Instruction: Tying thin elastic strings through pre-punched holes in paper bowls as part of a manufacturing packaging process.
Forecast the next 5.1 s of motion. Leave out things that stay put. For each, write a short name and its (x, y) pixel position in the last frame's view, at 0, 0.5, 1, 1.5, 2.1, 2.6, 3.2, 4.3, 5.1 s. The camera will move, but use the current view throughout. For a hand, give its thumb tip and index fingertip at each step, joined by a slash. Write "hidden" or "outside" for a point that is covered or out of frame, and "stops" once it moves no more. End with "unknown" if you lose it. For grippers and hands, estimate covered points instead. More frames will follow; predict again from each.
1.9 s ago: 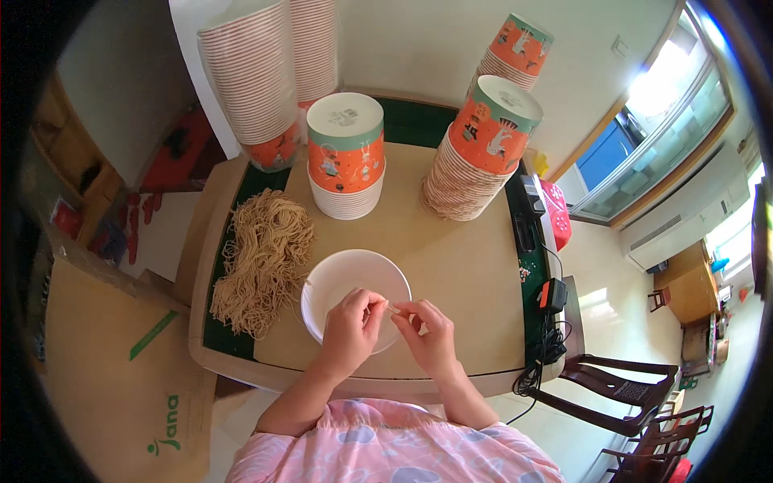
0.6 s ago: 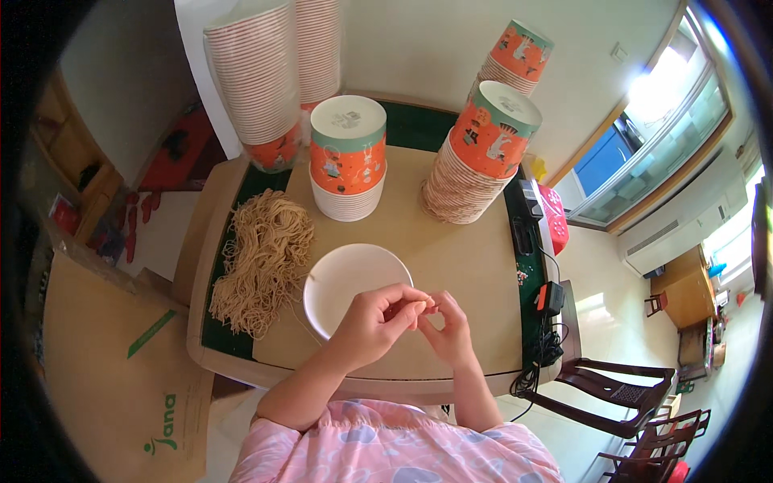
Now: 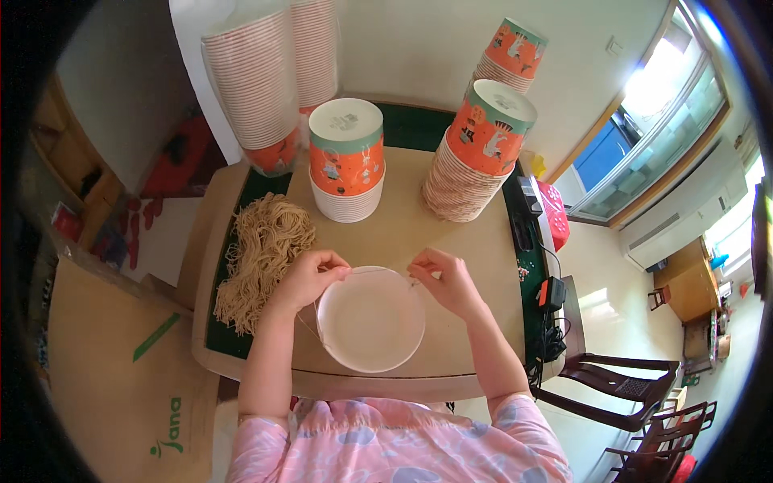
orange and green paper bowl: (371, 319) (386, 322) (417, 246) (503, 100) (493, 122) stops
orange and green paper bowl: (347, 147) (347, 147) (347, 147) (347, 147) (347, 147) (347, 147) (347, 147) (348, 151) (348, 119)
thin beige elastic string: (350, 272) (320, 335) hidden hidden hidden hidden hidden hidden hidden
left hand: (349, 276)/(347, 266) (355, 288)/(354, 287) (379, 266)/(391, 248) (369, 296)/(370, 286) (381, 331)/(380, 327) (358, 326)/(360, 322) (334, 293)/(336, 288) (313, 188)/(313, 190) (305, 162)/(306, 165)
right hand: (414, 269)/(417, 267) (403, 285)/(402, 282) (468, 217)/(464, 195) (523, 84)/(521, 75) (443, 208)/(439, 197) (400, 359)/(391, 337) (472, 294)/(494, 273) (383, 181)/(382, 185) (387, 155)/(385, 160)

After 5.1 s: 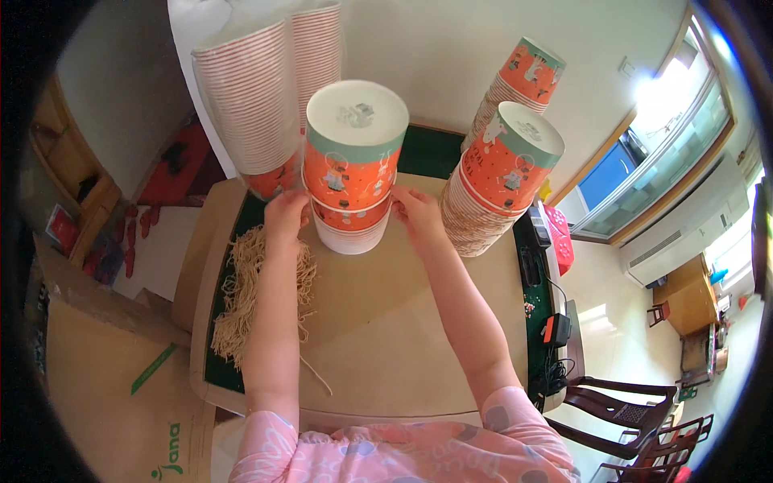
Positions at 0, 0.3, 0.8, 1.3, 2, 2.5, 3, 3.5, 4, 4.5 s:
orange and green paper bowl: (353, 146) (378, 222) (393, 336) (394, 348) (394, 348) (394, 348) (399, 334) (375, 319) (374, 319) (383, 318)
thin beige elastic string: (314, 372) (314, 372) (314, 372) (322, 378) (334, 386) (338, 386) (418, 412) (404, 383) (408, 383) (416, 386)
left hand: (305, 192)/(306, 195) (315, 194)/(314, 190) outside outside (374, 416)/(371, 411) (388, 415)/(387, 408) (388, 379)/(395, 367) (380, 360)/(389, 345) (384, 361)/(396, 344) (387, 359)/(396, 343)
right hand: (394, 187)/(392, 192) (407, 191)/(403, 180) (448, 313)/(444, 320) (448, 383)/(444, 382) (401, 442)/(399, 436) (397, 408)/(393, 404) (486, 438)/(483, 446) (397, 370)/(396, 374) (400, 366)/(398, 367) (410, 368)/(402, 374)

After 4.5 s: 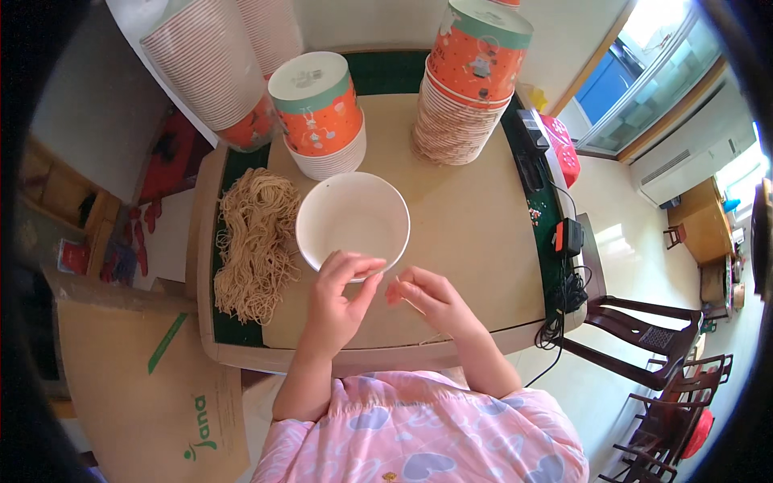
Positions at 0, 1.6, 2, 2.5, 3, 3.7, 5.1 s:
orange and green paper bowl: (353, 226) (355, 225) (349, 232) (351, 234) (344, 255) (340, 254) (344, 261)
thin beige elastic string: (414, 307) (435, 321) (437, 320) (437, 320) (410, 300) (419, 290) (403, 296)
left hand: (374, 276)/(379, 257) (370, 277)/(374, 262) (377, 273)/(384, 255) (386, 273)/(390, 256) (392, 256)/(394, 256) (389, 261)/(385, 240) (410, 260)/(406, 263)
right hand: (401, 285)/(396, 294) (392, 283)/(400, 283) (390, 266)/(402, 264) (393, 264)/(403, 263) (406, 255)/(406, 250) (400, 258)/(397, 220) (420, 253)/(411, 241)

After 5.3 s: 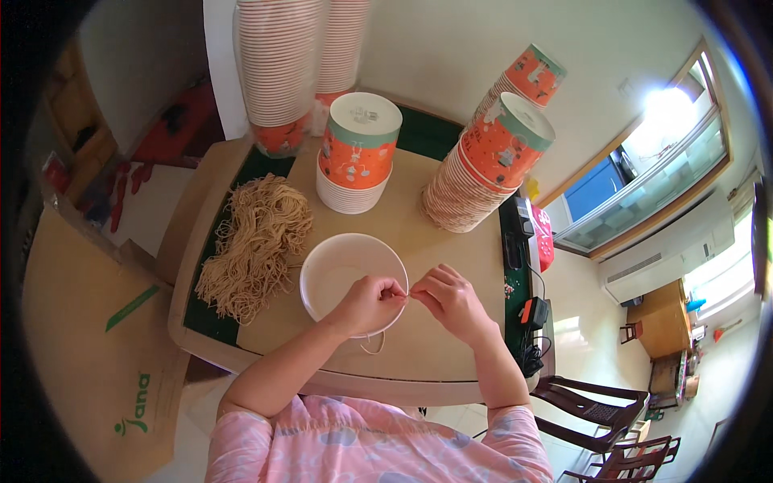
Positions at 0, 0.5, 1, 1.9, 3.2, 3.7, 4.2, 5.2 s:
thin beige elastic string: (383, 332) (382, 331) (377, 333) (402, 315) (394, 312) (396, 309) (384, 312) (384, 310)
left hand: (403, 300)/(400, 301) (397, 287)/(387, 296) (399, 293)/(391, 305) (396, 319)/(396, 317) (388, 315)/(387, 311) (392, 312)/(387, 311) (373, 306)/(372, 307) (383, 309)/(379, 304)
right hand: (418, 296)/(420, 291) (415, 294)/(424, 295) (388, 311)/(393, 307) (402, 305)/(397, 308) (400, 309)/(397, 309) (398, 311)/(396, 310) (389, 317)/(390, 305) (386, 317)/(388, 312)

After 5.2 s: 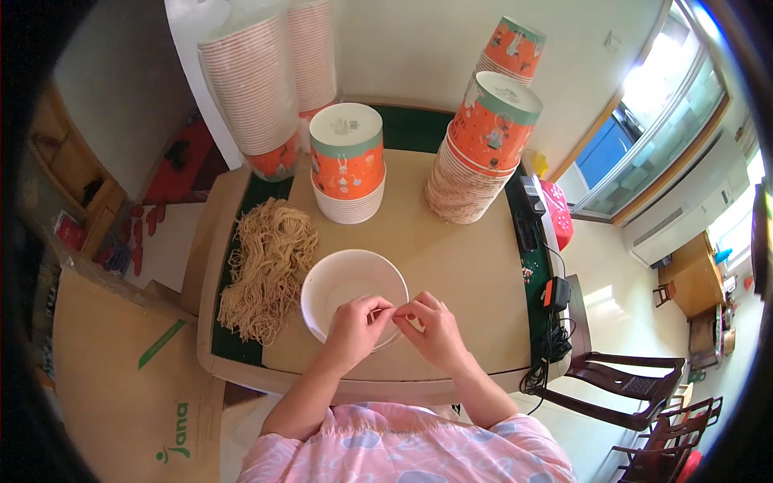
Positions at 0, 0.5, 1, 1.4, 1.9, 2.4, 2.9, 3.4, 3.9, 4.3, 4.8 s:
orange and green paper bowl: (354, 301) (353, 305) (351, 306) (350, 302) (347, 302) (399, 283) (402, 273) (399, 262) (397, 263) (404, 270) (403, 269)
thin beige elastic string: (395, 314) (394, 314) (392, 326) (391, 331) (407, 324) (386, 284) (362, 283) (375, 301) (398, 324) (407, 327) (381, 307)
left hand: (393, 314)/(389, 309) (391, 308)/(386, 310) (390, 308)/(385, 307) (393, 322)/(387, 322) (414, 336)/(412, 341) (359, 323)/(377, 304) (354, 309)/(361, 262) (378, 339)/(382, 329) (396, 311)/(406, 301) (405, 319)/(414, 305) (406, 357)/(417, 340)
right hand: (397, 321)/(399, 316) (401, 319)/(404, 316) (397, 320)/(402, 316) (405, 315)/(409, 310) (408, 318)/(407, 314) (432, 241)/(429, 239) (391, 332)/(384, 326) (457, 313)/(457, 305) (412, 322)/(418, 321) (420, 334)/(427, 327) (417, 356)/(431, 351)

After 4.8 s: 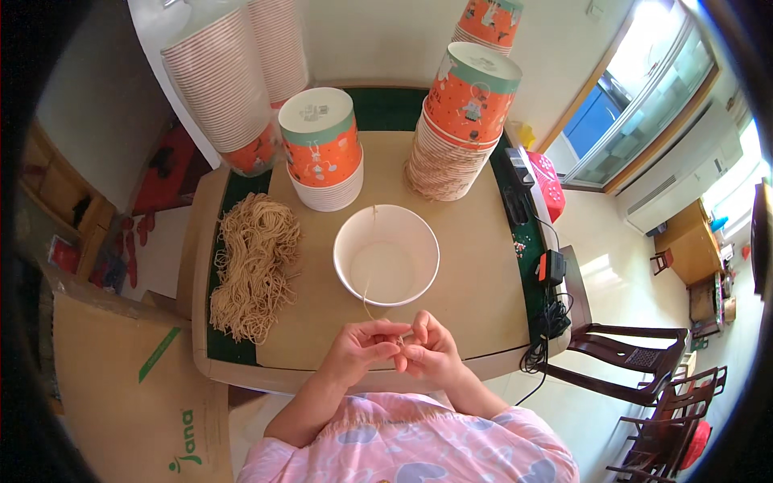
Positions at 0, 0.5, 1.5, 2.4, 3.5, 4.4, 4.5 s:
orange and green paper bowl: (386, 255) (386, 255) (386, 255) (366, 259) (374, 265) (376, 268) (374, 272)
thin beige elastic string: (366, 296) (367, 289) (369, 283) (398, 298) (411, 307) (415, 283) (416, 282)
left hand: (396, 346)/(407, 327) (395, 338)/(395, 335) (397, 328)/(400, 326) (395, 302)/(403, 289) (409, 293)/(411, 292) (416, 287)/(412, 279) (418, 292)/(414, 275)
right hand: (408, 344)/(422, 339) (395, 343)/(400, 335) (403, 329)/(403, 330) (405, 302)/(408, 306) (416, 301)/(416, 300) (420, 292)/(423, 266) (424, 287)/(423, 263)

